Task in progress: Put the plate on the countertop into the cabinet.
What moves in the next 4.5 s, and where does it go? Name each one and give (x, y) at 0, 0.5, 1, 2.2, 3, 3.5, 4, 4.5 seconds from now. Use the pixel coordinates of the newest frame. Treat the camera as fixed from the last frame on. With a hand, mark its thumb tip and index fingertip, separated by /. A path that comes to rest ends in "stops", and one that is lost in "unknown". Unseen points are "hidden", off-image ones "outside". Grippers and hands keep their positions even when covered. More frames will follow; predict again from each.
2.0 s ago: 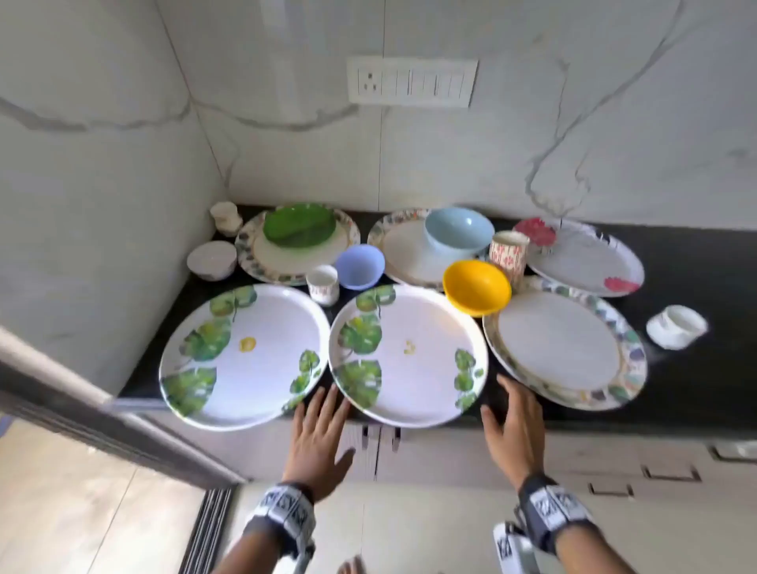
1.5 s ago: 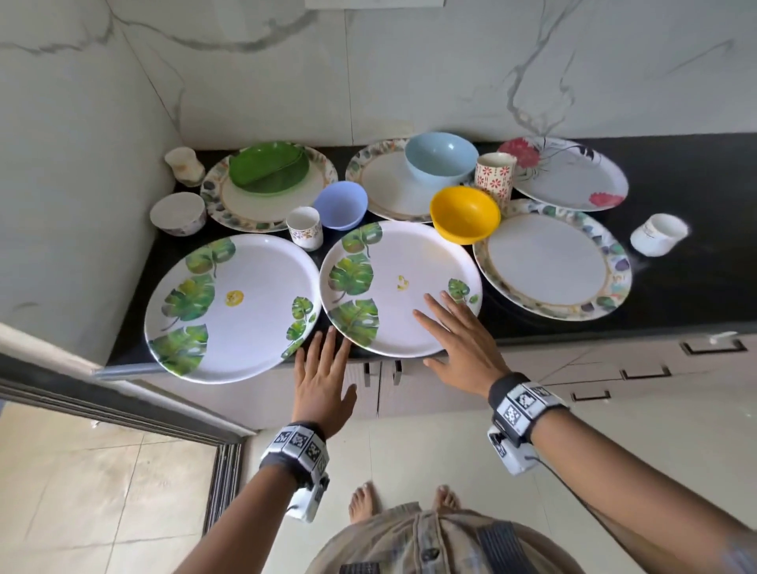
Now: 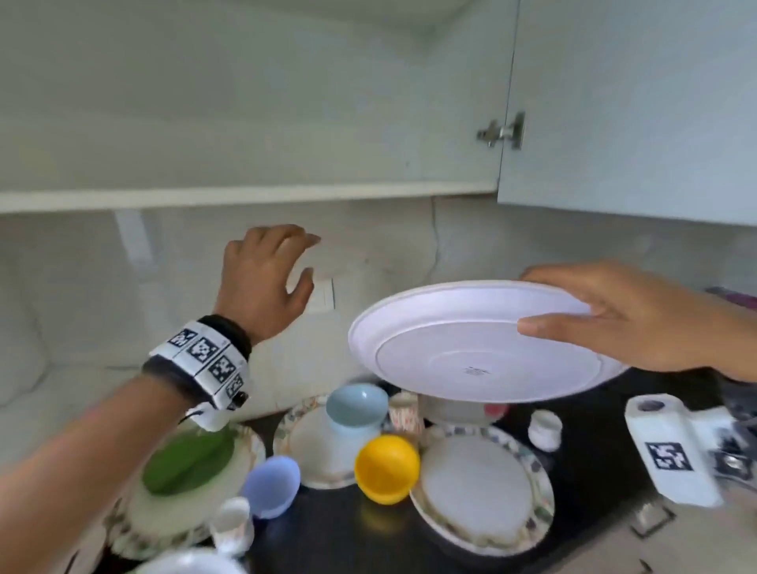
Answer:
white plate with green leaf print: (487, 341) (493, 77) (396, 156) (401, 173) stops
plate with multicolored patterned rim: (481, 488) (481, 488) (481, 488) (481, 488) (481, 488) (481, 488) (493, 513) (504, 533)
left hand: (307, 274)/(312, 242) (317, 174)/(301, 175) (317, 180)/(301, 189) (317, 179)/(300, 191) (392, 416)/(386, 406) outside/(375, 534) outside/(373, 544) (390, 544)/(379, 519)
right hand: (522, 321)/(513, 320) (557, 59)/(569, 64) (424, 154)/(429, 155) (418, 181)/(412, 162) (463, 393)/(454, 374) (473, 547)/(474, 508) outside/(493, 564) outside/(517, 572)

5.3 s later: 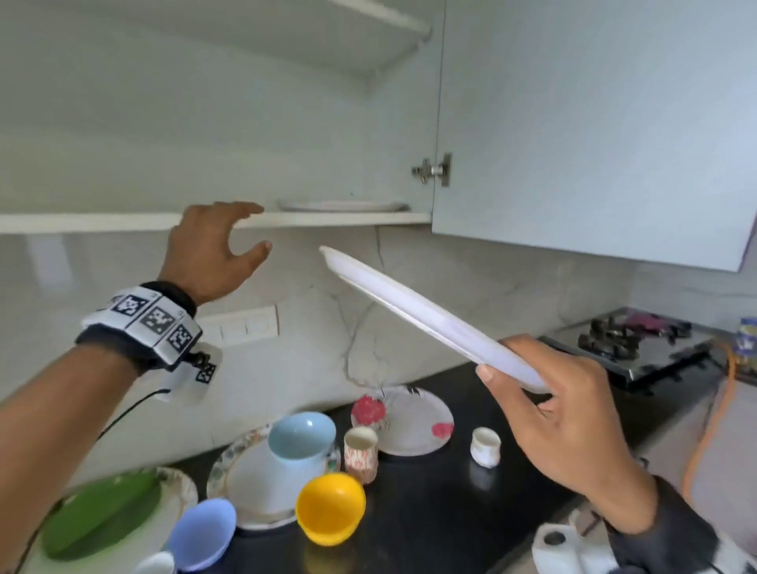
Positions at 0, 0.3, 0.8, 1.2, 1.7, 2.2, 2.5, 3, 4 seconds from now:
plate with multicolored patterned rim: (435, 321) (405, 192) (340, 173) (331, 195) (335, 198) (345, 200) stops
left hand: (267, 243)/(258, 213) (261, 233)/(249, 207) (246, 214)/(242, 211) (246, 217)/(240, 213) (246, 219)/(239, 214) (287, 278)/(267, 244) (338, 471)/(318, 450) outside/(283, 547) outside/(286, 552)
right hand: (489, 372)/(482, 368) (457, 228)/(451, 220) (372, 177)/(368, 176) (356, 196)/(354, 195) (333, 205)/(332, 200) (373, 276)/(360, 262) (404, 409)/(397, 396) (415, 475)/(412, 458) (409, 455)/(396, 438)

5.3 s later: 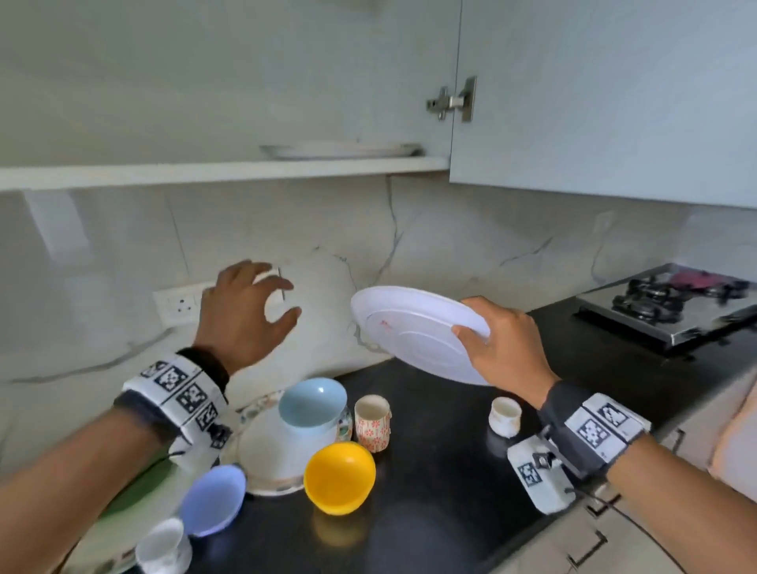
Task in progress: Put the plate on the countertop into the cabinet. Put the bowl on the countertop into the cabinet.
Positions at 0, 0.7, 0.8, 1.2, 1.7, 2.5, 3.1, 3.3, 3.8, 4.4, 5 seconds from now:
white plate with red flowers: (428, 334) (368, 66) (353, 28) (304, 81) (311, 128) (329, 138) (346, 142) stops
light blue bowl: (313, 406) (313, 406) (313, 406) (313, 406) (313, 406) (313, 406) (313, 406) (313, 406) (313, 406) (313, 401) (298, 400)
left hand: (298, 313)/(287, 292) (241, 164)/(236, 159) (241, 166)/(235, 166) (241, 161)/(234, 169) (242, 165)/(235, 168) (247, 168)/(234, 168) (254, 287)/(236, 245) (260, 431)/(250, 415) outside/(260, 531) outside/(262, 541) outside/(262, 538)
right hand: (457, 328)/(459, 307) (455, 71)/(458, 27) (438, 21)/outside (353, 93)/(342, 78) (346, 137)/(334, 129) (340, 152)/(328, 133) (352, 344)/(341, 328) (350, 422)/(338, 410) (327, 431)/(318, 420) (324, 429)/(322, 429) (313, 392)/(307, 388)

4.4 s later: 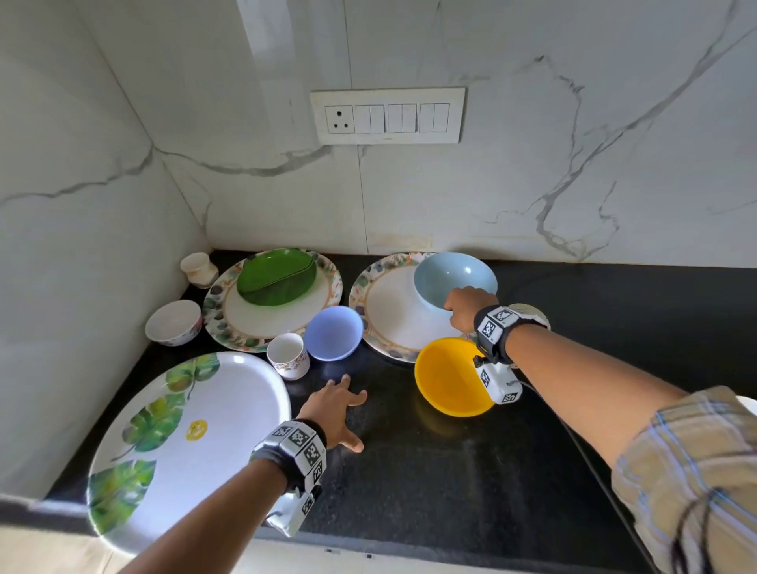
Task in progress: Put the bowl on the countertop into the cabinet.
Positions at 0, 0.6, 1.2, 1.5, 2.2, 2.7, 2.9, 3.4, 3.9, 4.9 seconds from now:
light blue bowl: (454, 282) (436, 283) (435, 228) outside hidden outside outside outside outside outside
left hand: (360, 444)/(365, 390) (362, 446)/(365, 388) (369, 337)/(370, 324) (258, 49)/(276, 41) outside outside outside outside outside (333, 326)/(340, 315)
right hand: (456, 317)/(455, 315) (457, 279)/(451, 270) (481, 223)/(463, 212) (473, 38)/(430, 28) unknown

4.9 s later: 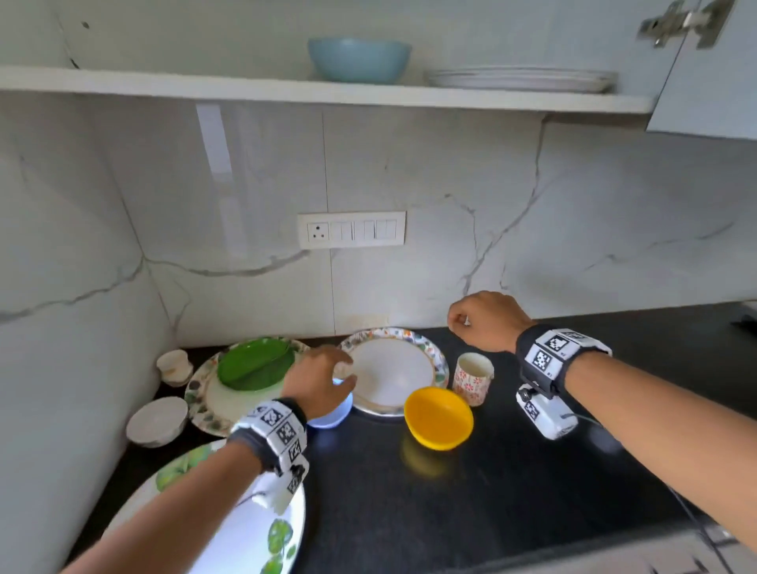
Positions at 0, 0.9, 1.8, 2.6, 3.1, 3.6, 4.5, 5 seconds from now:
plate with multicolored patterned rim: (389, 372) (389, 372) (392, 370) (405, 347) (400, 325) (421, 231) outside outside
left hand: (355, 375)/(352, 371) (385, 466)/(359, 428) (386, 465)/(360, 431) (386, 462)/(361, 427) (367, 436)/(357, 425) (295, 178)/(294, 169) (421, 82)/(405, 88) (421, 82)/(404, 85)
right hand: (459, 326)/(454, 331) (449, 355)/(443, 350) (436, 353)/(420, 330) (447, 323)/(431, 318) (429, 313)/(428, 302) (471, 235)/(474, 221) outside outside

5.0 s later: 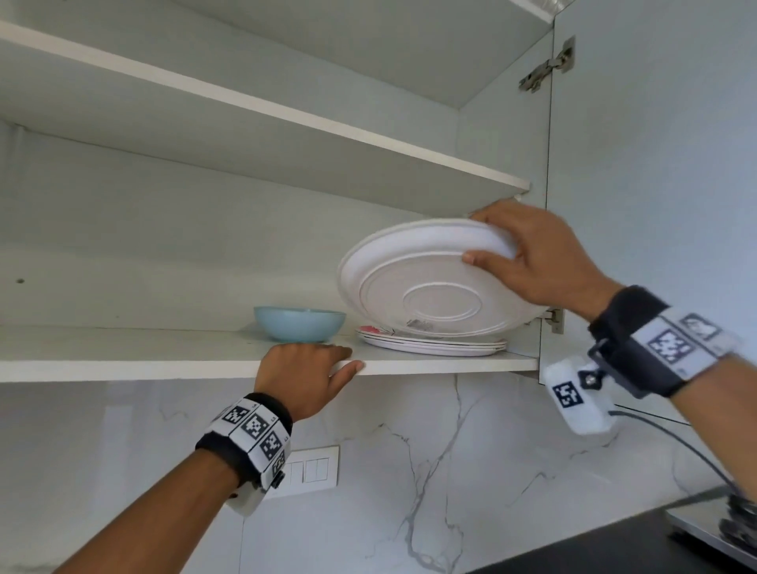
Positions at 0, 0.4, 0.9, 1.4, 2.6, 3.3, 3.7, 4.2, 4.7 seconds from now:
plate with multicolored patterned rim: (442, 279) (418, 315) (414, 332) (419, 337) hidden hidden hidden hidden (411, 376)
left hand: (360, 362)/(344, 357) (359, 361)/(344, 355) (360, 362)/(345, 354) (359, 363)/(342, 357) outside outside outside outside (266, 440)/(275, 411)
right hand: (466, 252)/(468, 227) (444, 315)/(441, 304) (430, 338)/(426, 336) (429, 348)/(422, 329) outside unknown

